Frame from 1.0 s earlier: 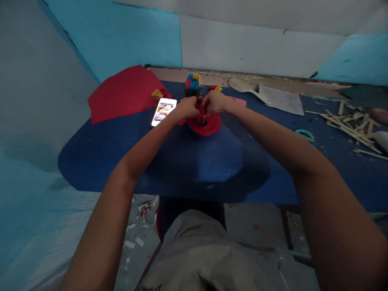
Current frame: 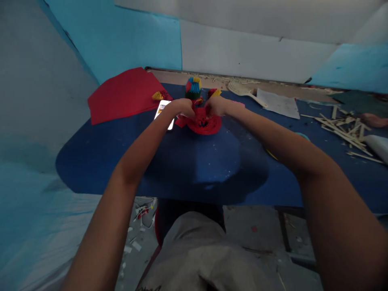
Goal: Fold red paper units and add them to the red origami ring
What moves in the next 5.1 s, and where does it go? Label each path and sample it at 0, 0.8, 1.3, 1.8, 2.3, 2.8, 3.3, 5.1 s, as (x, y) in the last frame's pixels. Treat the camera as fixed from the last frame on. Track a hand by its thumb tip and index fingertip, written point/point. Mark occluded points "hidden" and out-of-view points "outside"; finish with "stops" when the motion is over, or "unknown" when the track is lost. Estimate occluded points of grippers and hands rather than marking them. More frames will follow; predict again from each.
red origami ring: (204, 122) (204, 122) (204, 123) (205, 123) (206, 122) (206, 122) (203, 121) (216, 106)
left hand: (197, 121)/(193, 118) (196, 119)/(196, 113) (196, 123)/(193, 115) (197, 123)/(194, 116) (197, 123)/(193, 118) (196, 123)/(193, 119) (195, 124)/(193, 121) (218, 102)/(208, 84)

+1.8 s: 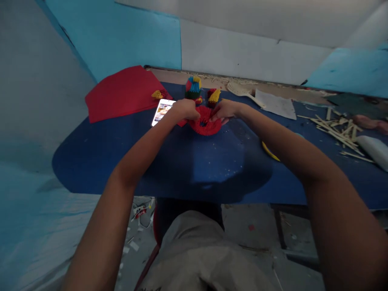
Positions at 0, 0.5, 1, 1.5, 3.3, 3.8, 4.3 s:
red origami ring: (204, 122) (205, 122) (205, 122) (203, 121) (215, 106) stops
left hand: (196, 123)/(193, 116) (196, 123)/(192, 118) (195, 122)/(192, 118) (195, 123)/(192, 120) (217, 101)/(207, 84) (213, 114)/(211, 87) (211, 113)/(210, 89)
right hand: (208, 122)/(211, 120) (208, 124)/(208, 124) (206, 126)/(208, 115) (206, 135)/(200, 131) (225, 103)/(217, 93) (221, 105)/(218, 96) (220, 108)/(217, 96)

